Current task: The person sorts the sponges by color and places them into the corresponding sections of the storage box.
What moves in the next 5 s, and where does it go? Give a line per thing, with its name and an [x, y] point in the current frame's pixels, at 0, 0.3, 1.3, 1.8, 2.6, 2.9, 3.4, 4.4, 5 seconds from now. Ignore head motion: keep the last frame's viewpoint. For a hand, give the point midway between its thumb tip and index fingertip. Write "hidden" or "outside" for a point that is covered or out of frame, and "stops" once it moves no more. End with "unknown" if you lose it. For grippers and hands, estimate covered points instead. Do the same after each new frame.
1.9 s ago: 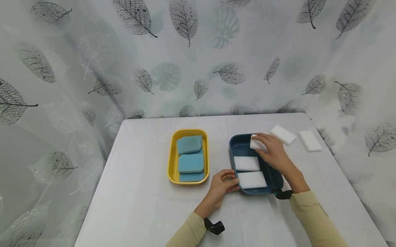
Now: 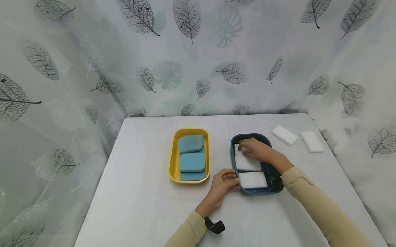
white rectangular sponge: [285, 135] [285, 135] [283, 134] [283, 135] [282, 131] [276, 131] [270, 133] [250, 151] [249, 154]
right hand: [243, 151] [249, 139] [285, 131] [289, 138] [289, 134] [283, 135] [278, 137] [259, 155] [257, 157]

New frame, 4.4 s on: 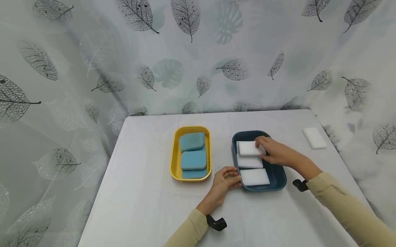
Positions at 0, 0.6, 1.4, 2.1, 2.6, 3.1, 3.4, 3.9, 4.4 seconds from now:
white rectangular sponge: [314, 138] [314, 138] [314, 138] [313, 137] [313, 136] [313, 136] [313, 136] [303, 133] [291, 135]
right hand: [260, 152] [258, 155] [272, 139] [305, 133] [315, 136] [316, 139] [316, 139] [306, 137] [294, 139]

